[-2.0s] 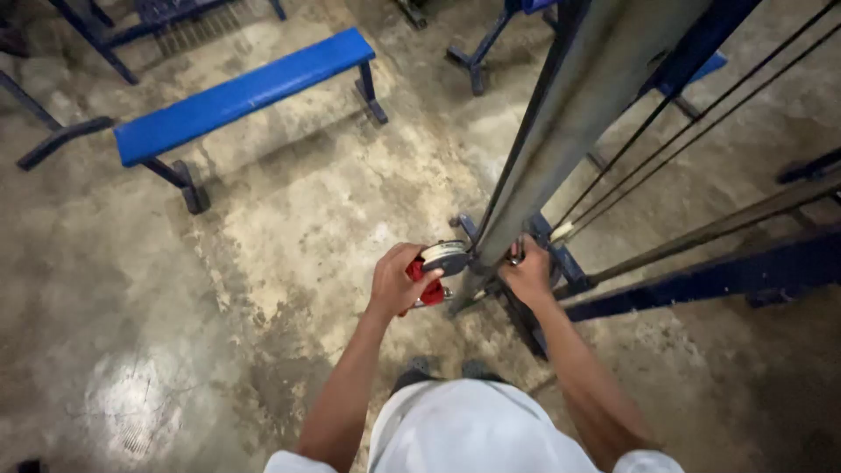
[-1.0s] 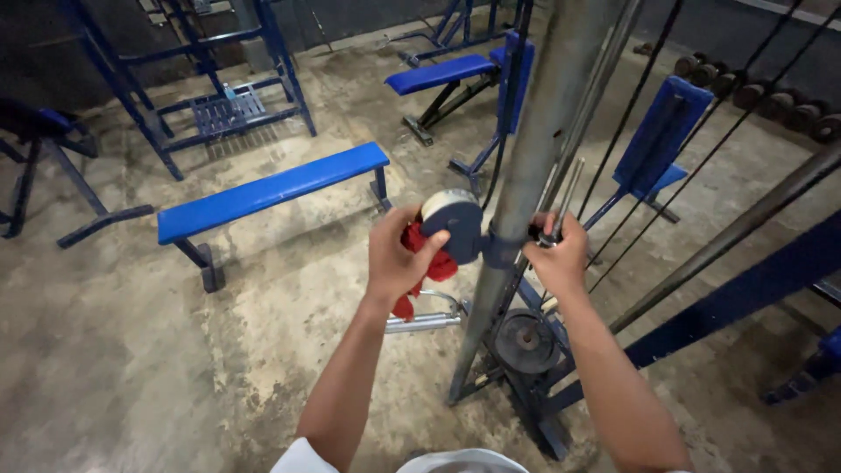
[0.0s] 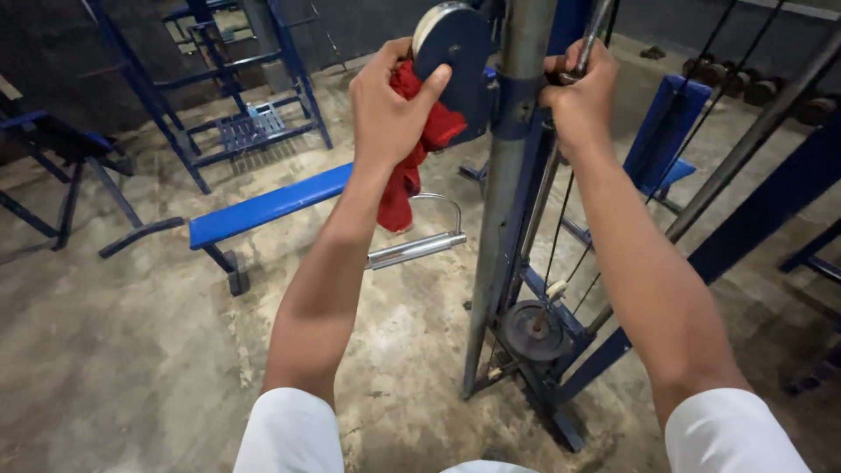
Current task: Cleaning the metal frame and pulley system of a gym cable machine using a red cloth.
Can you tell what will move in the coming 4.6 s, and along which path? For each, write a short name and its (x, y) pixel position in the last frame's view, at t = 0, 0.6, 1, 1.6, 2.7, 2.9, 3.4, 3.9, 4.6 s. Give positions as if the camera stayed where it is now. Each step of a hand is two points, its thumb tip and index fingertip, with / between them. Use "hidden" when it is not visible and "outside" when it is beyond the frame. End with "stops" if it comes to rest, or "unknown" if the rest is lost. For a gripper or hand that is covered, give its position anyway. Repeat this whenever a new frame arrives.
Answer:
red cloth: (410, 142) (412, 140) (409, 141) (407, 145) (432, 215) (434, 218) (435, 221) (434, 228) (433, 228)
blue sliding pulley carriage: (456, 68) (450, 65) (445, 66) (443, 84) (457, 173) (457, 179) (457, 182) (455, 192) (453, 190)
metal locking pin: (590, 35) (572, 87) (558, 125) (561, 163) (527, 234) (525, 235) (525, 244) (523, 242) (516, 222)
chrome cable handle: (415, 242) (416, 243) (414, 241) (411, 244) (428, 276) (430, 280) stops
left hand: (445, 70)/(421, 46) (439, 66)/(414, 41) (436, 69)/(412, 47) (433, 84)/(415, 57) (450, 183)/(430, 161) (450, 190)/(434, 169) (448, 194)/(431, 173) (445, 206)/(431, 182) (445, 206)/(426, 182)
right hand: (540, 94)/(570, 66) (591, 89)/(585, 107) (572, 152)/(571, 130) (566, 195)/(567, 182) (534, 252)/(535, 238) (532, 252)/(535, 235) (531, 263)/(536, 248) (530, 261)/(534, 246) (514, 233)/(518, 214)

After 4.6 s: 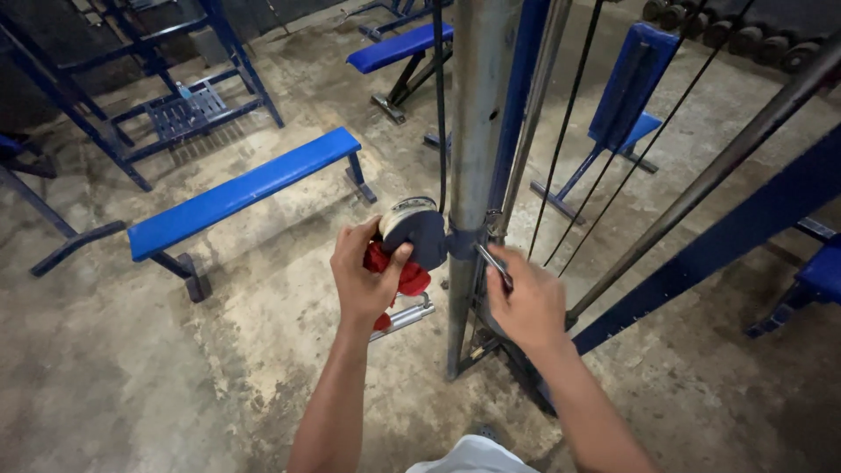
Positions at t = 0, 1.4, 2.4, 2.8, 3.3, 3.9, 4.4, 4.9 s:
red cloth: (397, 275) (454, 356) (455, 209) (431, 183) (449, 160) (435, 169) (447, 230) (452, 226)
blue sliding pulley carriage: (415, 233) (424, 238) (411, 229) (389, 208) (403, 196) (403, 208) (417, 206) (396, 213)
metal locking pin: (493, 261) (509, 204) stops
chrome cable handle: (405, 315) (377, 306) stops
left hand: (408, 246)/(382, 221) (429, 337)/(438, 314) (406, 266)/(391, 238) (361, 224)/(385, 232) (373, 211)/(393, 226) (369, 224)/(389, 236) (363, 228)/(385, 228) (354, 239)/(375, 233)
right hand: (491, 268)/(492, 245) (458, 350)/(478, 327) (386, 250)/(434, 216) (365, 226)/(408, 187) (379, 201)/(420, 168) (356, 209)/(399, 177) (375, 234)/(424, 215) (383, 237)/(421, 215)

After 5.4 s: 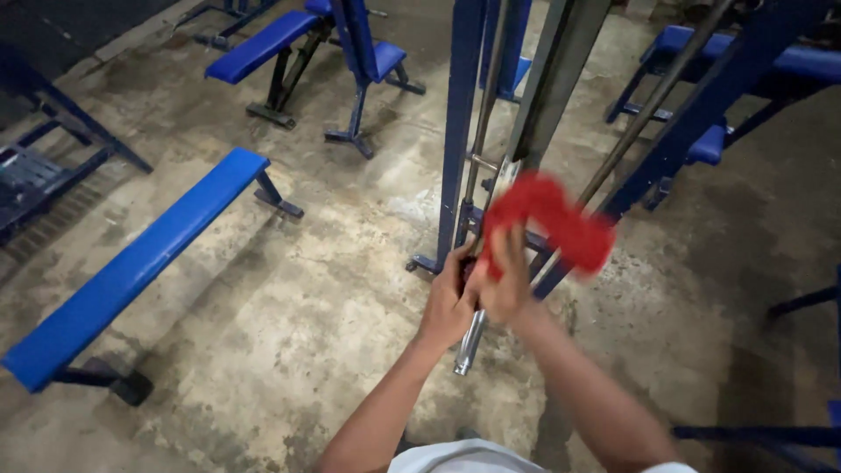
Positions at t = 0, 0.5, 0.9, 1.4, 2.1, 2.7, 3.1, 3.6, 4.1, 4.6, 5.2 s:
red cloth: (545, 221) (546, 206) (539, 199) (550, 203) (588, 160) (547, 235) (482, 234) (434, 254) (455, 223) (466, 210) (478, 206)
blue sliding pulley carriage: (497, 204) (503, 201) (502, 202) (523, 201) (509, 206) (549, 198) (522, 171) (497, 196) (486, 205) (470, 184) (459, 164)
left hand: (478, 269)/(470, 240) (479, 260)/(475, 236) (486, 259)/(472, 223) (500, 238)/(478, 208) (496, 248)/(472, 226) (559, 294)/(504, 250) (451, 269)/(432, 246) (402, 256)/(396, 217) (437, 264)/(455, 215) (458, 259)/(471, 227) (480, 246)/(499, 220)
right hand: (486, 256)/(510, 217) (495, 260)/(525, 212) (491, 250)/(520, 206) (506, 241)/(529, 197) (563, 204)/(575, 151) (548, 315)/(540, 259) (487, 311)/(468, 255) (503, 270)/(499, 246) (480, 249)/(507, 219) (442, 238)/(494, 221) (397, 234)/(474, 227)

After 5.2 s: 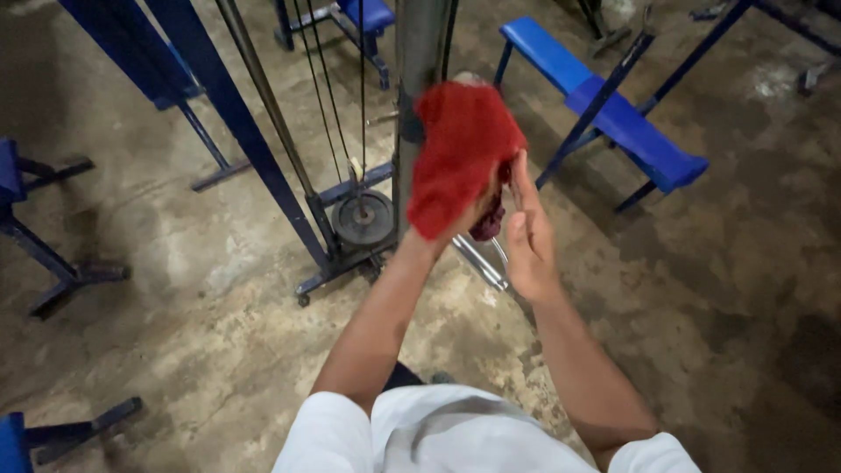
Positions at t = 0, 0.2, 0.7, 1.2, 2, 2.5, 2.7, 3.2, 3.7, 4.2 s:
red cloth: (460, 151) (463, 97) (405, 191) (435, 156) (479, 182) (454, 148) (424, 180) (437, 182) (416, 152) (424, 137)
blue sliding pulley carriage: (476, 112) (474, 118) (471, 136) (489, 136) (485, 128) (498, 131) stops
left hand: (499, 174)/(496, 140) (508, 127)/(500, 107) (452, 208)/(456, 181) (470, 194)/(462, 178) (454, 204)/(466, 194) (456, 181)/(460, 147) (445, 203)/(451, 177) (469, 210)/(452, 170) (444, 150)/(429, 131) (438, 136)/(413, 115)
right hand: (515, 212)/(523, 151) (513, 225)/(522, 157) (449, 216)/(484, 159) (448, 206)/(484, 162) (444, 207)/(481, 162) (425, 213)/(467, 171) (431, 221)/(470, 182) (410, 235)/(447, 192) (391, 233)/(423, 187) (390, 235)/(412, 188)

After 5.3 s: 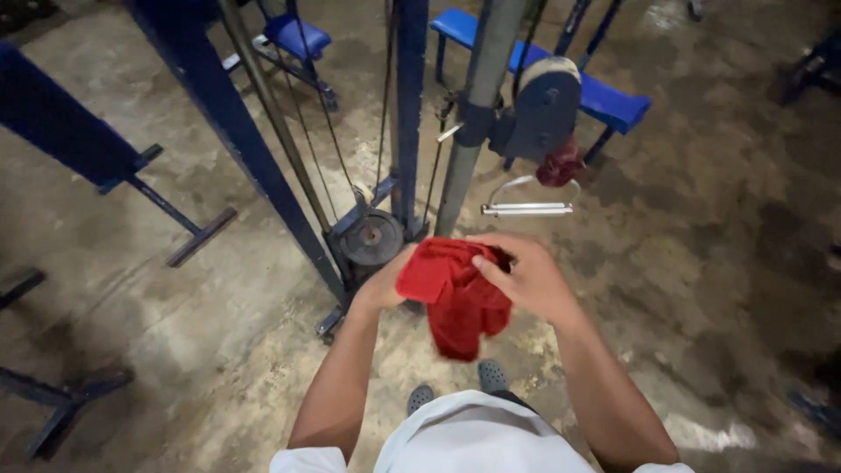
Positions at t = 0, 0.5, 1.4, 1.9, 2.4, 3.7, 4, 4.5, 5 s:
red cloth: (455, 292) (516, 261) (555, 296) (543, 281) (576, 275) (563, 328) (568, 326) (585, 287) (555, 297)
left hand: (435, 285)/(449, 245) (476, 245)/(488, 245) (553, 241)/(555, 249) (454, 251)/(470, 253) (559, 267)/(566, 255) (532, 337)/(514, 326) (553, 349)/(536, 346) (523, 351)/(512, 351) (459, 333)/(448, 323)
right hand: (477, 261)/(471, 239) (578, 244)/(567, 226) (576, 277)/(578, 273) (608, 259)/(597, 234) (610, 280)/(594, 241) (571, 282)/(562, 283) (567, 270)/(557, 276) (643, 222)/(631, 221) (629, 234)/(613, 224)

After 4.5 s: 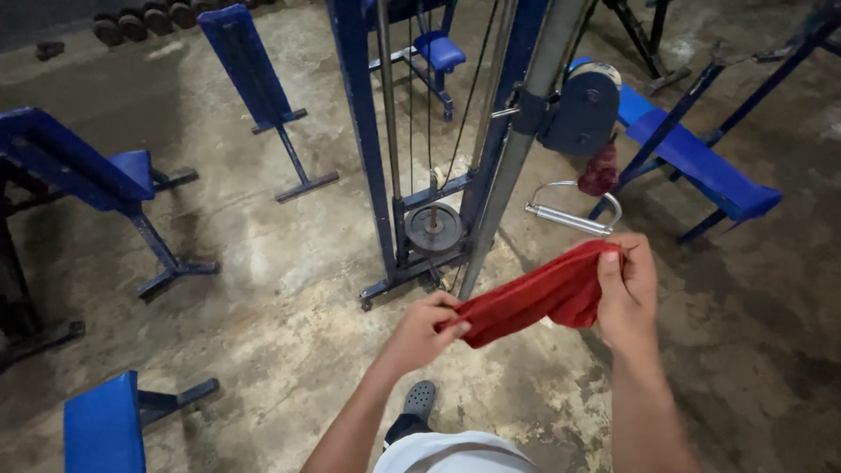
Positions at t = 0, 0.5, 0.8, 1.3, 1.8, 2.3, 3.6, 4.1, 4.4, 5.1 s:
red cloth: (539, 294) (508, 291) (510, 285) (494, 299) (521, 314) (544, 292) (705, 136) (723, 72) (658, 28) outside
left hand: (467, 331)/(459, 328) (417, 288)/(412, 275) (418, 291)/(419, 282) (464, 285)/(462, 291) (501, 309)/(521, 300) (525, 290)/(524, 263) (667, 162)/(689, 145) (699, 110)/(679, 90) (649, 82)/(625, 70) outside
right hand: (608, 250)/(602, 248) (599, 261)/(589, 247) (599, 255)/(597, 245) (519, 294)/(517, 267) (532, 321)/(538, 280) (579, 282)/(593, 256) (724, 149)/(717, 131) (770, 72)/(733, 64) (702, 20)/(663, 25) outside

